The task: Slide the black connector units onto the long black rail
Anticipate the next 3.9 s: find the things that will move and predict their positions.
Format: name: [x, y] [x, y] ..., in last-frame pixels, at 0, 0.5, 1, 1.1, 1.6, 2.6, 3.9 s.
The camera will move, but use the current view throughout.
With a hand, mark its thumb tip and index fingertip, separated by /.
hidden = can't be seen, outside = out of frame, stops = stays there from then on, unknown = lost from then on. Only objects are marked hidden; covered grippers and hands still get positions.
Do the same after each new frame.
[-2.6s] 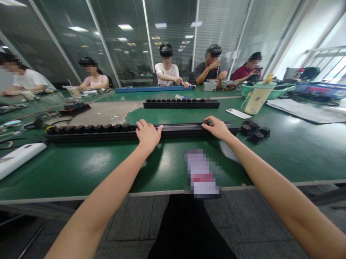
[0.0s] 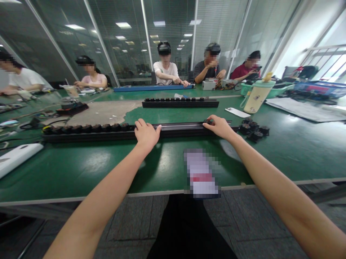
right hand: [204, 124]/[206, 123] [204, 125]/[206, 123] [204, 124]/[207, 122] [204, 124]/[207, 122] [205, 124]/[207, 123] [205, 125]/[211, 123] [207, 124]/[213, 123]

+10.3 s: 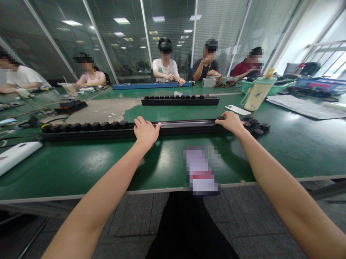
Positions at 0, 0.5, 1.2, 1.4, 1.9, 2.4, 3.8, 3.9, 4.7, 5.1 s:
right hand: [215, 122]/[220, 120] [216, 122]/[221, 120] [218, 122]/[222, 120] [218, 122]/[222, 120] [219, 122]/[222, 120] [219, 121]/[223, 120] [219, 121]/[230, 117] [219, 121]/[228, 119] stops

